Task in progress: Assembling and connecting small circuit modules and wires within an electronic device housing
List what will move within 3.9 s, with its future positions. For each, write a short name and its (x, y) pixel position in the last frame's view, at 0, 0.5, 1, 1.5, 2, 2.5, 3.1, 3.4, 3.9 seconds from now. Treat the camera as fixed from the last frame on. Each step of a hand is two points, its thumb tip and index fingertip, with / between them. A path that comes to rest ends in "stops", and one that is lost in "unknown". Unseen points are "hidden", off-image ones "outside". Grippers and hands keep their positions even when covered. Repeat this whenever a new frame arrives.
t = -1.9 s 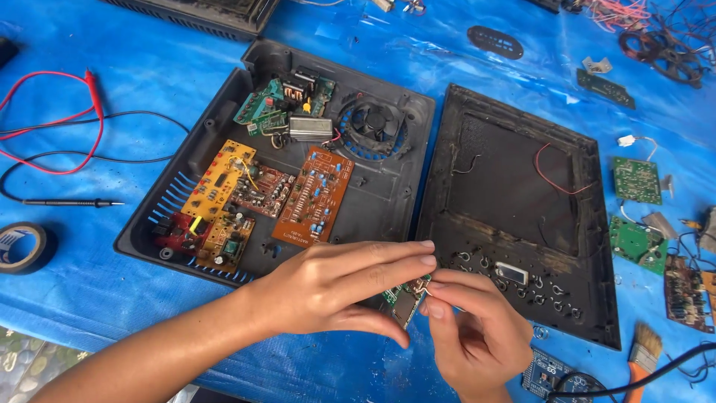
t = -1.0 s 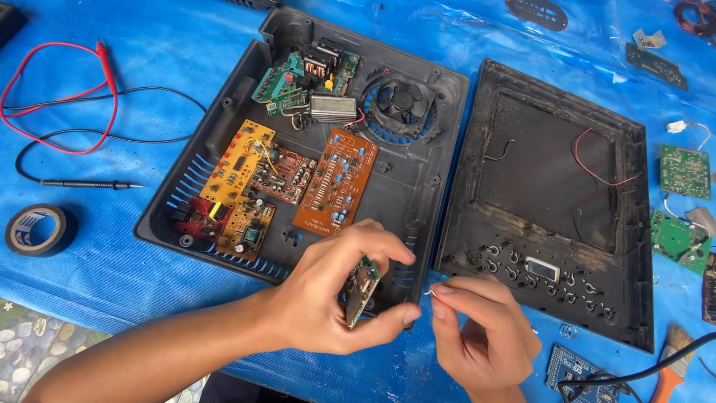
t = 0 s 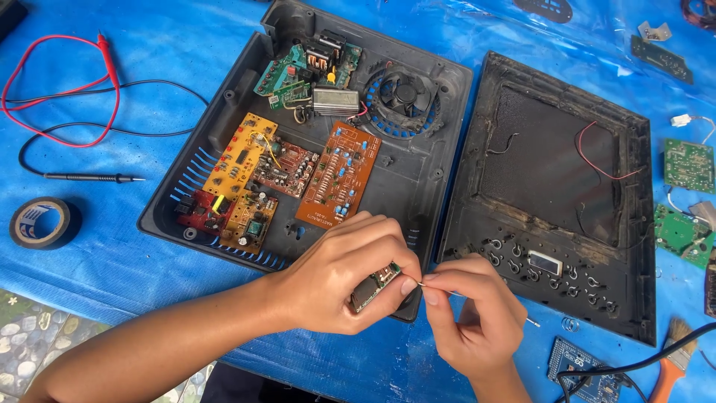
small green circuit board: (374, 287) (376, 290) (375, 298) (378, 295) (374, 283) (385, 286) (387, 292) (388, 298) (388, 300)
short white wire: (434, 287) (439, 294) (448, 297) (449, 295) (458, 289) (427, 291) (436, 309) stops
left hand: (411, 280)/(412, 276) (415, 282)/(408, 274) (420, 292)/(413, 278) (417, 282)/(409, 276) (421, 304)/(414, 258) (417, 358)/(404, 262) (411, 379)/(408, 264) (412, 382)/(412, 269) (414, 381)/(408, 272)
right hand: (431, 286)/(430, 280) (419, 292)/(423, 277) (425, 285)/(424, 276) (426, 286)/(425, 280) (441, 288)/(440, 280) (437, 297)/(437, 286) (420, 300)/(423, 291) stops

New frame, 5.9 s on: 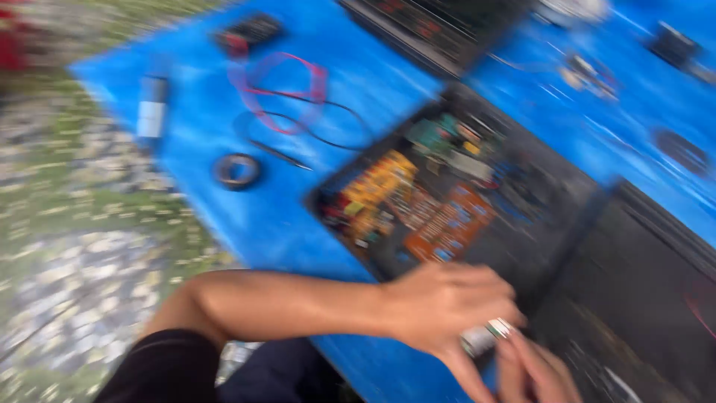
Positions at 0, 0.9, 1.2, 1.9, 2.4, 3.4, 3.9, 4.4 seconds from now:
small green circuit board: (484, 336) (498, 336) (499, 327) (517, 340) (520, 330) hidden hidden (473, 364)
short white wire: hidden (510, 343) (516, 338) (507, 379) (509, 391) hidden hidden hidden
left hand: (492, 398)/(514, 326) outside/(519, 318) outside/(522, 307) (527, 322)/(531, 325) (543, 343)/(529, 339) unknown

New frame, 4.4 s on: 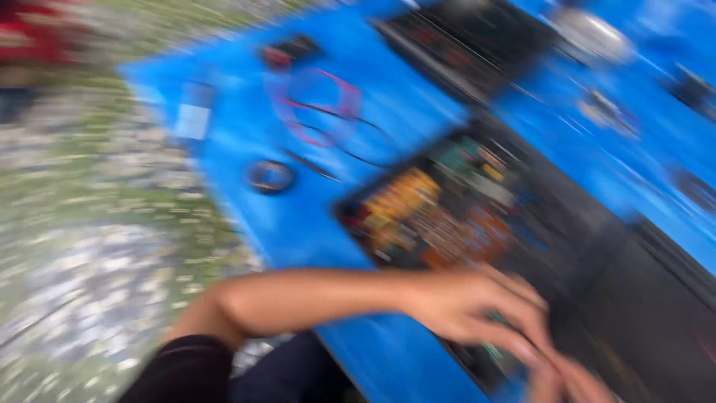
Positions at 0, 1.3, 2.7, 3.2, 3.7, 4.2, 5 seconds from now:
small green circuit board: (499, 349) (535, 285) (517, 289) (515, 300) (533, 297) (545, 298) (554, 314)
short white wire: hidden (569, 302) (572, 298) (577, 313) (562, 322) (556, 319) (559, 334)
left hand: (509, 330)/(534, 327) (560, 285)/(573, 267) (544, 271)/(550, 273) (539, 295)/(548, 290) (547, 298)/(556, 294) (554, 304)/(575, 301) (564, 329)/(599, 322)
right hand: (547, 350)/(555, 345) (590, 319)/(587, 309) (606, 313)/(611, 306) (623, 320)/(624, 317) (600, 334)/(605, 314) (564, 325)/(561, 321) (567, 342)/(574, 337)

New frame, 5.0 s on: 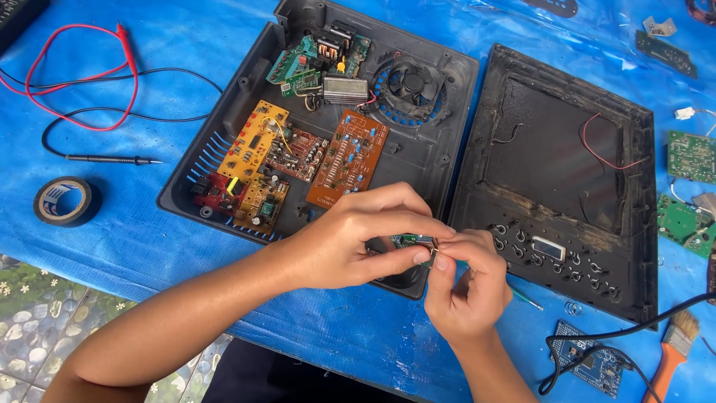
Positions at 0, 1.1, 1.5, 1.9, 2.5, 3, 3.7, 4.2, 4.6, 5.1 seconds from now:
small green circuit board: (414, 242) hidden hidden (376, 255) (382, 242) (391, 248) (413, 250) hidden hidden hidden
short white wire: (434, 252) (428, 263) (437, 258) (450, 258) (452, 259) (446, 257) (475, 266) (475, 264) (473, 253) (473, 263)
left hand: (425, 253)/(453, 232) (411, 265)/(421, 254) (411, 261)/(424, 253) (409, 263)/(421, 254) (404, 247)/(405, 232) (407, 262)/(432, 232) (419, 266)/(430, 239) (420, 261)/(426, 238) (422, 259)/(431, 237) (415, 253)/(429, 248)
right hand: (442, 257)/(448, 249) (433, 271)/(438, 260) (448, 263)/(449, 251) (422, 257)/(432, 240) (401, 260)/(416, 253) (432, 265)/(424, 248) (441, 265)/(441, 256) (435, 254)/(439, 251) (434, 251)/(439, 248) (433, 261)/(433, 255)

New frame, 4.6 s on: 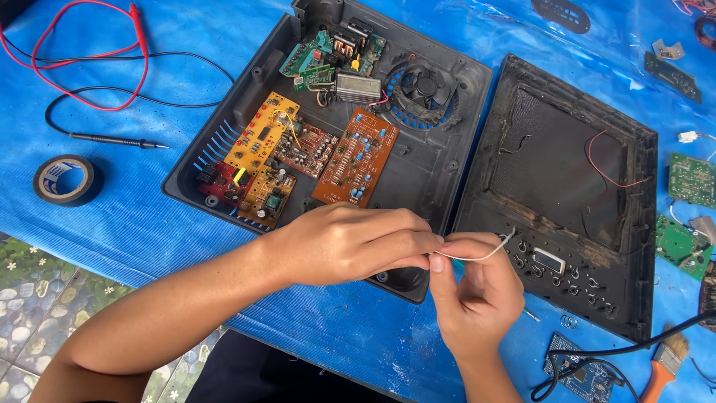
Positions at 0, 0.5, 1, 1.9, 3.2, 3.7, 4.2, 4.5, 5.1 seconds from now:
short white wire: (477, 259) (476, 268) (489, 257) (474, 287) (471, 284) (480, 306) (464, 312) (472, 298) (478, 300)
left hand: (427, 261)/(438, 239) (420, 255)/(435, 250) (433, 270)/(449, 255) (428, 258)/(433, 252) (430, 255)/(438, 241) (434, 267)/(453, 235) (430, 265)/(445, 233) (431, 257)/(446, 228) (429, 266)/(444, 234)
right hand: (438, 254)/(442, 251) (435, 263)/(436, 257) (445, 263)/(446, 262) (433, 272)/(435, 266) (443, 262)/(443, 251) (446, 262)/(440, 266) (438, 262)/(438, 261) (438, 258)/(435, 253) (446, 258)/(444, 261)

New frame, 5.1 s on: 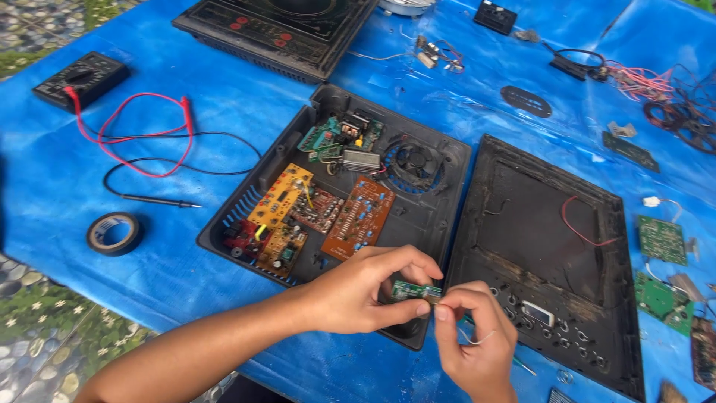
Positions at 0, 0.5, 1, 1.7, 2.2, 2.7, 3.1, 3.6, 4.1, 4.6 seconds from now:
small green circuit board: (415, 293) (430, 296) (438, 284) (418, 286) (388, 271) (346, 265) (347, 271) (338, 283) (337, 278) (335, 277)
short white wire: (472, 343) (491, 326) (495, 325) (477, 316) (444, 278) (381, 252) (369, 244) (367, 249) (365, 244) (359, 241)
left hand: (427, 308)/(438, 280) (424, 332)/(451, 280) (431, 328)/(449, 257) (414, 303)/(434, 264) (396, 295)/(415, 247) (358, 281)/(349, 246) (352, 282)/(340, 247) (341, 270)/(334, 255) (340, 261)/(333, 254) (339, 275)/(332, 258)
right hand: (442, 304)/(441, 307) (467, 290)/(467, 292) (468, 286)/(466, 290) (449, 281)/(449, 279) (453, 284)/(448, 283) (405, 247)/(398, 249) (385, 235)/(380, 238) (389, 238)/(382, 240) (389, 235)/(382, 233) (374, 223)/(373, 224)

